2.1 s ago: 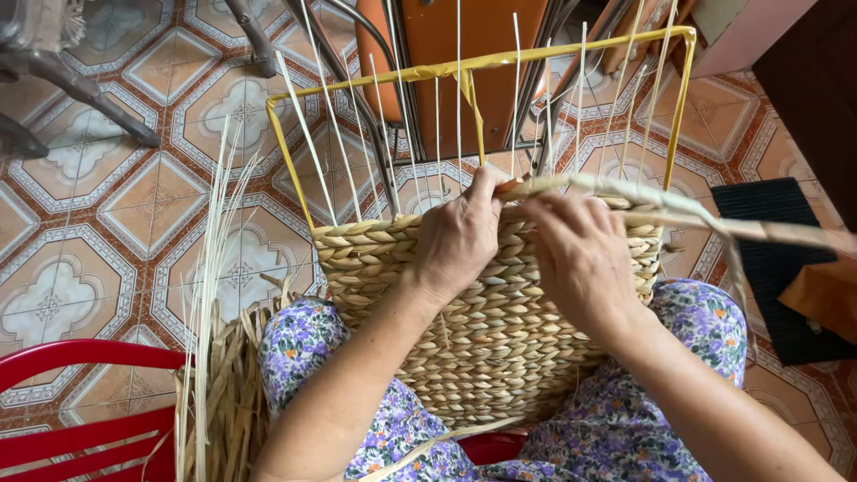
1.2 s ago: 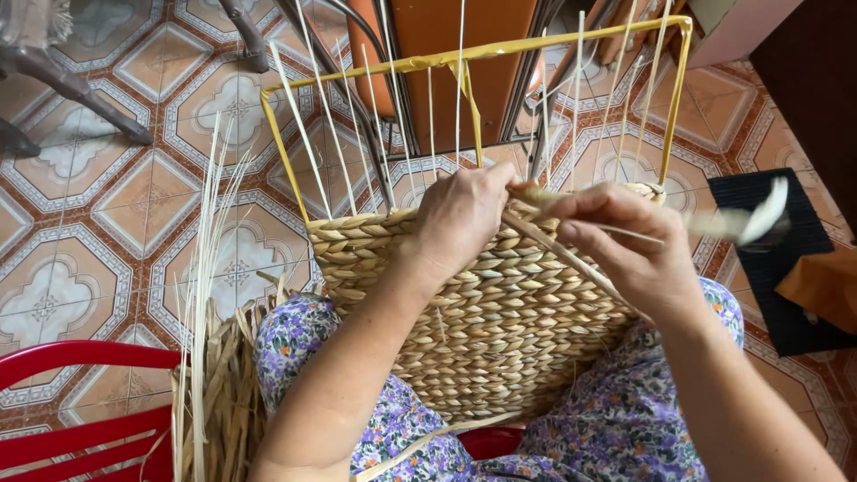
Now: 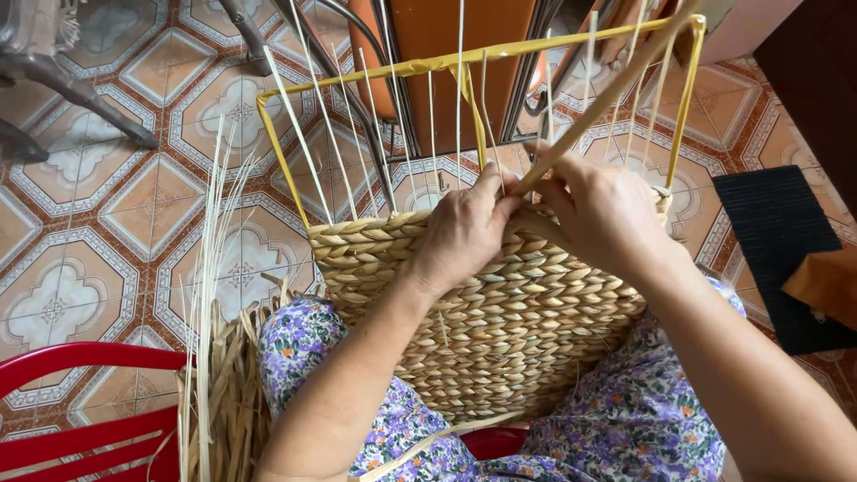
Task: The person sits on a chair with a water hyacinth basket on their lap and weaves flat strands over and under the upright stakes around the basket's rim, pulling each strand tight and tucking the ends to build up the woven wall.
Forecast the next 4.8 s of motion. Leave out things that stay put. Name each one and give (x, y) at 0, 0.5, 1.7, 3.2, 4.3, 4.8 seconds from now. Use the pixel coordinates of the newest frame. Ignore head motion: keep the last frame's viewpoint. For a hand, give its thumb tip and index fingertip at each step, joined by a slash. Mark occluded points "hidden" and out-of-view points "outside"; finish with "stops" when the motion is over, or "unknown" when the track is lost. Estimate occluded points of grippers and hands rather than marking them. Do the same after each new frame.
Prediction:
pale flat hyacinth strand: (542, 228) (576, 303) (682, 107) (667, 101) (577, 194) (587, 198)
stiff pinkish-tan hyacinth strand: (603, 100) (729, 143) (744, 199) (603, 260) (612, 246) (797, 270)
left hand: (516, 197)/(513, 188) (532, 196)/(543, 179) (533, 189)/(527, 178) (540, 191)/(535, 178) (539, 163)/(539, 147) (567, 178)/(569, 184)
right hand: (531, 206)/(554, 189) (590, 194)/(598, 162) (572, 176)/(575, 170) (558, 192)/(559, 187) (591, 194)/(607, 190) (589, 233)/(596, 221)

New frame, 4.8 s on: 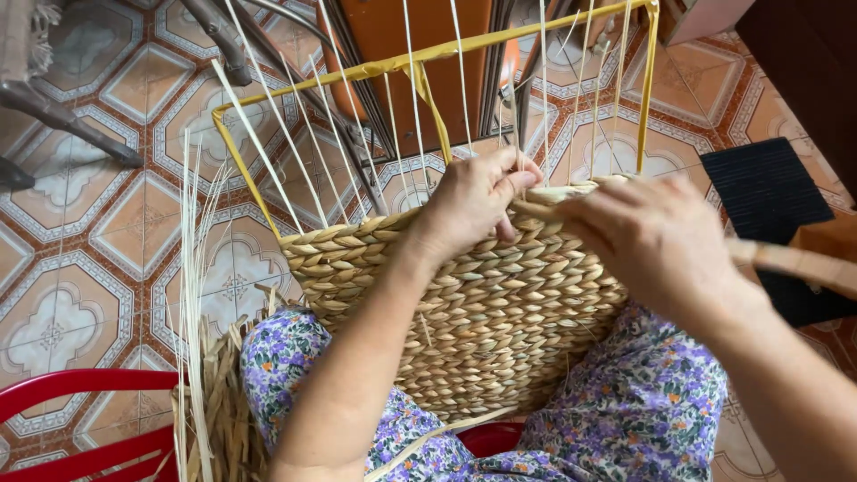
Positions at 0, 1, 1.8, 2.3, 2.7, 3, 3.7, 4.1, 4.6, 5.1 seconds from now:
pale flat hyacinth strand: (556, 195) (593, 232) (577, 194) (594, 178) (693, 124) (700, 163) (595, 177) (636, 173) stops
stiff pinkish-tan hyacinth strand: (763, 254) (769, 150) (782, 177) (802, 170) (756, 185) (777, 229) (647, 215) (698, 233) stops
long cream and golden hyacinth strand: (431, 434) (431, 434) (431, 434) (431, 434) (431, 434) (431, 434) (431, 434) (431, 434) (401, 454) (789, 289)
left hand: (534, 177)/(538, 182) (546, 183)/(553, 181) (550, 173)/(560, 169) (577, 187)/(570, 182) (560, 173)/(553, 176) (546, 177)/(546, 171) (568, 173)/(572, 168) (500, 206)/(501, 190) (515, 202)/(522, 186) (539, 182)/(544, 142)
right hand: (559, 231)/(567, 217) (594, 191)/(615, 165) (595, 193)/(606, 183) (611, 182)/(622, 167) (599, 195)/(589, 170) (573, 165)/(572, 159) (611, 176)/(627, 169) (619, 254)/(611, 265) (434, 439)/(442, 428) (815, 280)/(769, 289)

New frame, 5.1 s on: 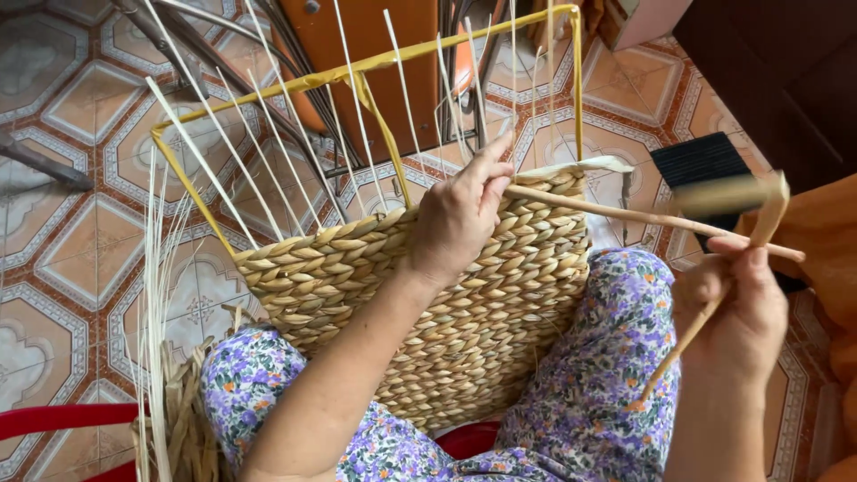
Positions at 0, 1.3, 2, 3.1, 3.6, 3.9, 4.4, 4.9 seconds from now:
woven water hyacinth basket on yellow frame: (435, 288) (443, 282) (445, 281) (449, 282) stops
pale flat hyacinth strand: (596, 163) (596, 163) (554, 169) (588, 184) (594, 172) (598, 164) (580, 167) (603, 187)
stiff pinkish-tan hyacinth strand: (656, 218) (656, 218) (601, 200) (757, 96) (567, 95) (750, 100) (675, 125) (670, 130)
long cream and golden hyacinth strand: (743, 261) (622, 158) (550, 160) hidden hidden (582, 201) (576, 187) (575, 186)
left hand: (506, 177)/(507, 137) (517, 181)/(513, 144) (518, 191)/(514, 183) (549, 179)/(548, 174) (524, 155)/(523, 153) (554, 163)/(559, 154) (548, 166)/(534, 134) (540, 141)/(537, 141)
right hand: (765, 252)/(726, 264) (640, 178)/(629, 163) (564, 170)/(560, 156) (581, 159)/(587, 145) (563, 159)/(562, 150) (599, 160)/(616, 136) (568, 216)/(599, 157) (573, 205)/(592, 178)

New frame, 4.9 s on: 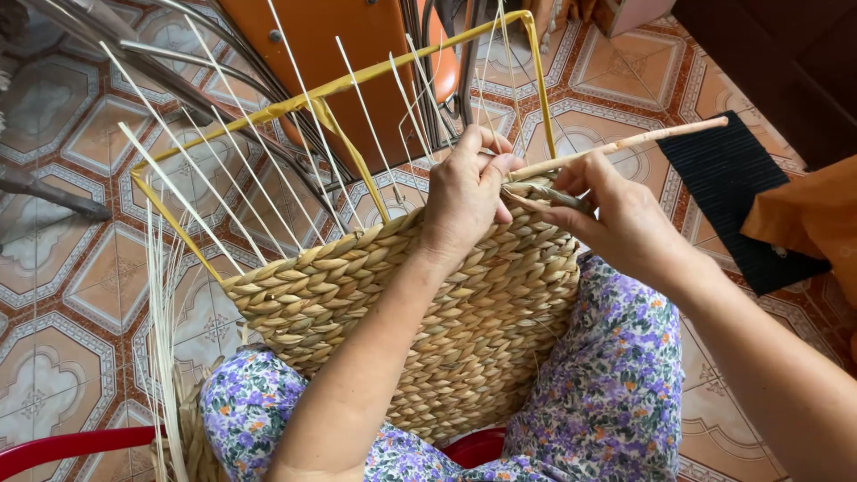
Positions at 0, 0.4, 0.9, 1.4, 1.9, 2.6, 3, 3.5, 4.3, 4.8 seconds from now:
pale flat hyacinth strand: (569, 201) (570, 186) (563, 194) (709, 259) (574, 157) (707, 132) (752, 184) (622, 171) (566, 184) (580, 201)
stiff pinkish-tan hyacinth strand: (623, 143) (629, 149) (621, 153) (622, 156) (603, 134) (568, 198) (581, 195) (621, 200) (532, 70) (623, 82)
long cream and golden hyacinth strand: (536, 205) (537, 197) (537, 203) (544, 204) (568, 157) (713, 129) (728, 129) (629, 162) (568, 193) (580, 191)
left hand: (508, 155)/(506, 154) (509, 157)/(507, 156) (514, 164)/(507, 161) (511, 162)/(504, 157) (540, 173)/(528, 175) (521, 163)/(519, 155) (545, 173)/(551, 148) (494, 161)/(493, 153) (540, 151)/(530, 153) (536, 155)/(540, 156)
right hand: (548, 215)/(566, 187) (556, 199)/(568, 178) (560, 209)/(566, 183) (566, 230)/(563, 196) (585, 147)/(587, 121) (614, 131)/(608, 138) (580, 177)/(593, 133) (674, 127)/(671, 116) (575, 121)/(560, 108) (590, 109)/(583, 115)

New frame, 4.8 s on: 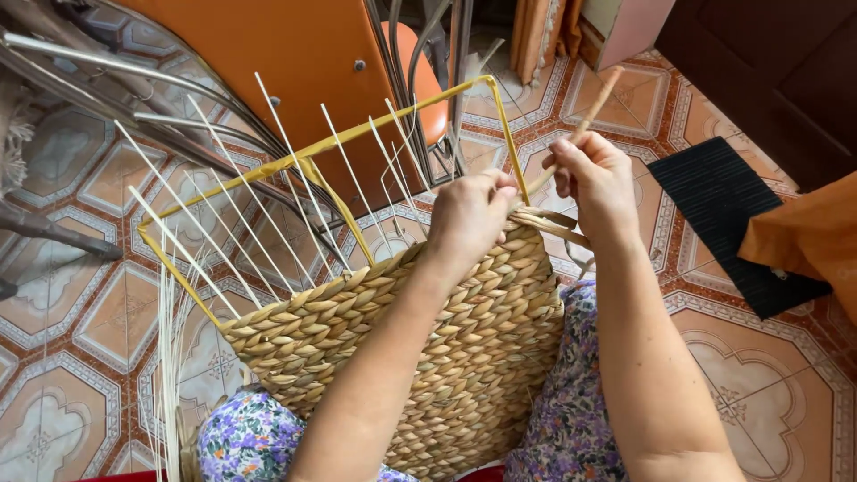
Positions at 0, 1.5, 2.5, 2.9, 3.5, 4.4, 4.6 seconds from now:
woven water hyacinth basket on yellow frame: (412, 321) (412, 324) (408, 325) (403, 320) stops
pale flat hyacinth strand: (556, 230) hidden (505, 176) (499, 246) (521, 287) (527, 292) (518, 236)
stiff pinkish-tan hyacinth strand: (589, 118) (604, 147) (602, 144) (566, 206) (474, 166) (464, 214) (446, 224)
long cream and golden hyacinth strand: (556, 221) hidden (492, 191) (478, 335) (472, 369) (522, 315) (511, 315)
left hand: (512, 189)/(516, 189) (490, 190)/(493, 179) (525, 251)/(519, 231) (491, 297)/(491, 293) (481, 214)/(480, 190) (508, 238)/(465, 229) (535, 241)/(486, 216)
right hand: (562, 143)/(556, 148) (532, 191)/(533, 178) (533, 213)/(533, 189) (533, 191)/(529, 181) (509, 194)/(507, 184) (502, 193)/(498, 184) (505, 193)/(499, 191)

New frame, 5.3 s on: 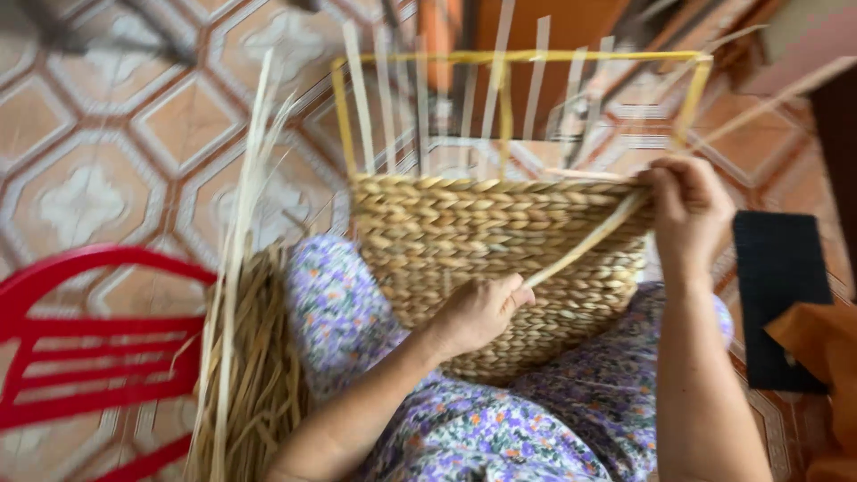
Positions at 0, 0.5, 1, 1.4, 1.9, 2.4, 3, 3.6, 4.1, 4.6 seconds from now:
woven water hyacinth basket on yellow frame: (498, 248) (510, 238) (496, 243) (493, 240) (493, 240) (511, 234) (511, 233) (506, 234) (504, 231) (511, 234)
pale flat hyacinth strand: (596, 234) (587, 267) (590, 258) (589, 281) (597, 281) (644, 272) (654, 264) (653, 259) (640, 181) (611, 90)
stiff pinkish-tan hyacinth strand: (589, 175) (582, 163) (586, 171) (589, 179) (589, 182) (558, 160) hidden hidden hidden hidden
long cream and golden hyacinth strand: (569, 257) (567, 289) (570, 280) (567, 299) (573, 306) (623, 299) (630, 298) (630, 293) (623, 183) (621, 123)
thin-tipped golden hyacinth strand: hidden hidden hidden (215, 311) (448, 150) (662, 178) (662, 182) (477, 222) (460, 223) (486, 78)
left hand: (526, 292)/(523, 296) (173, 304)/(179, 294) (245, 292)/(245, 292) (225, 269)/(224, 258) (449, 162)/(463, 147) (652, 172)/(655, 162) (664, 178)/(661, 171) (642, 177)/(642, 172) (613, 187)/(613, 177) (659, 146)/(633, 142)
right hand: (660, 173)/(657, 170) (608, 188)/(597, 193) (650, 187)/(641, 189) (668, 172)/(666, 169) (659, 175)/(658, 173) (675, 187)/(685, 178) (668, 197)/(675, 189) (669, 163)/(676, 160) (665, 157)/(663, 157) (641, 157)/(647, 143)

